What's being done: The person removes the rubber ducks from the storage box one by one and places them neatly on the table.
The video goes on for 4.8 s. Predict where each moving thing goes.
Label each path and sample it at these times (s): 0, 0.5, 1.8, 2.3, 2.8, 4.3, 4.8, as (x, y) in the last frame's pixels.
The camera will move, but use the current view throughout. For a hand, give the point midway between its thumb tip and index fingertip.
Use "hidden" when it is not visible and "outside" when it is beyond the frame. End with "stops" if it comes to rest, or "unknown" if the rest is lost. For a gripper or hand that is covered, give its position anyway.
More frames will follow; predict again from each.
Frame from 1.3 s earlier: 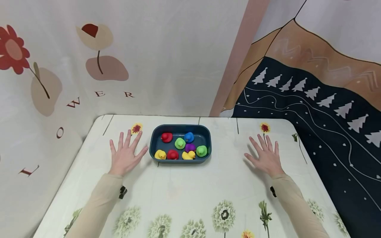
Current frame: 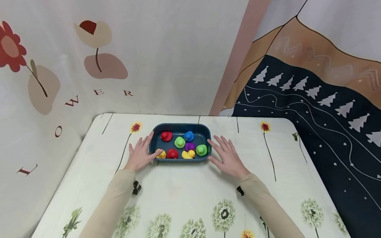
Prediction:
yellow rubber duck: (188, 155) (188, 155) (188, 155) (188, 155) (184, 155) (195, 148) (209, 145)
right hand: (203, 149) (188, 149) (184, 151) (184, 154) (180, 155) (191, 146) (207, 142)

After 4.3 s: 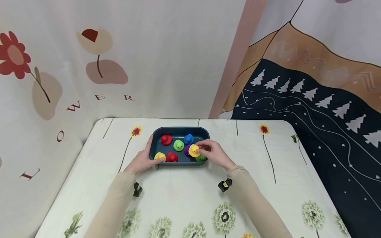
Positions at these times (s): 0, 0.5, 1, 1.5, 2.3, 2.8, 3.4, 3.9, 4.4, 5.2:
yellow rubber duck: (194, 151) (208, 147) (218, 144) (225, 142) (229, 140) stops
right hand: (191, 149) (206, 145) (216, 141) (223, 140) (228, 138) (228, 139) (234, 130) (230, 127) (215, 137) (197, 145)

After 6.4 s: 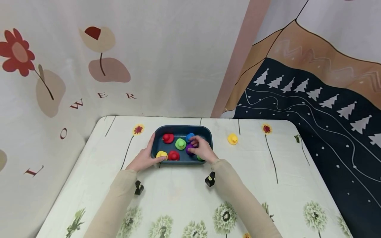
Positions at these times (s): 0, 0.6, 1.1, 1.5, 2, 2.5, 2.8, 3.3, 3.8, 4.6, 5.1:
purple rubber duck: (190, 149) (189, 150) (189, 149) (193, 148) (205, 147) (222, 147) (229, 150) (239, 150) (247, 145) (246, 140) (245, 140)
right hand: (183, 145) (182, 148) (182, 147) (187, 146) (200, 145) (218, 145) (225, 147) (235, 147) (243, 143) (243, 139) (243, 139)

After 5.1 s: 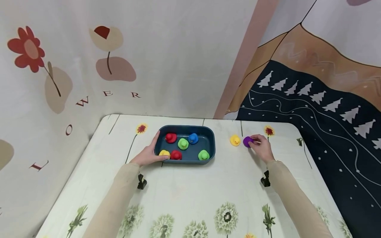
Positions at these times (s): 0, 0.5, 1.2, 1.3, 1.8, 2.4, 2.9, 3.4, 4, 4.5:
right hand: (245, 140) (244, 136) (226, 141) (224, 142) (213, 146) (203, 153) (199, 154) (197, 156) (196, 155) (198, 152)

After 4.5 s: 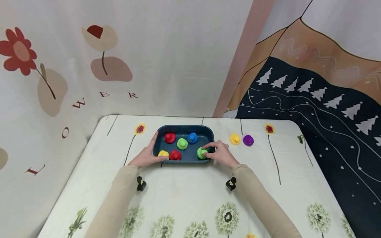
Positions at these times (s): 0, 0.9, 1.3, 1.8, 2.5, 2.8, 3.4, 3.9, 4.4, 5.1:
green rubber duck: (202, 153) (213, 144) (221, 145) (237, 142) (257, 139) (261, 140) stops
right hand: (197, 152) (210, 143) (218, 144) (234, 142) (254, 139) (257, 139) (258, 141) (258, 141) (261, 136) (240, 138)

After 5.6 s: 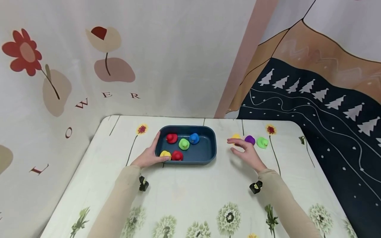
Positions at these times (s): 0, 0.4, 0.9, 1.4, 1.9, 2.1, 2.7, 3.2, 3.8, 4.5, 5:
red rubber duck: (177, 156) (177, 156) (177, 156) (177, 156) (177, 156) (176, 156) (176, 156) (177, 155) (187, 152) (205, 148) (219, 147)
right hand: (225, 146) (212, 149) (196, 153) (179, 154) (172, 154) (171, 155) (171, 157) (172, 154) (183, 150) (202, 146) (216, 145)

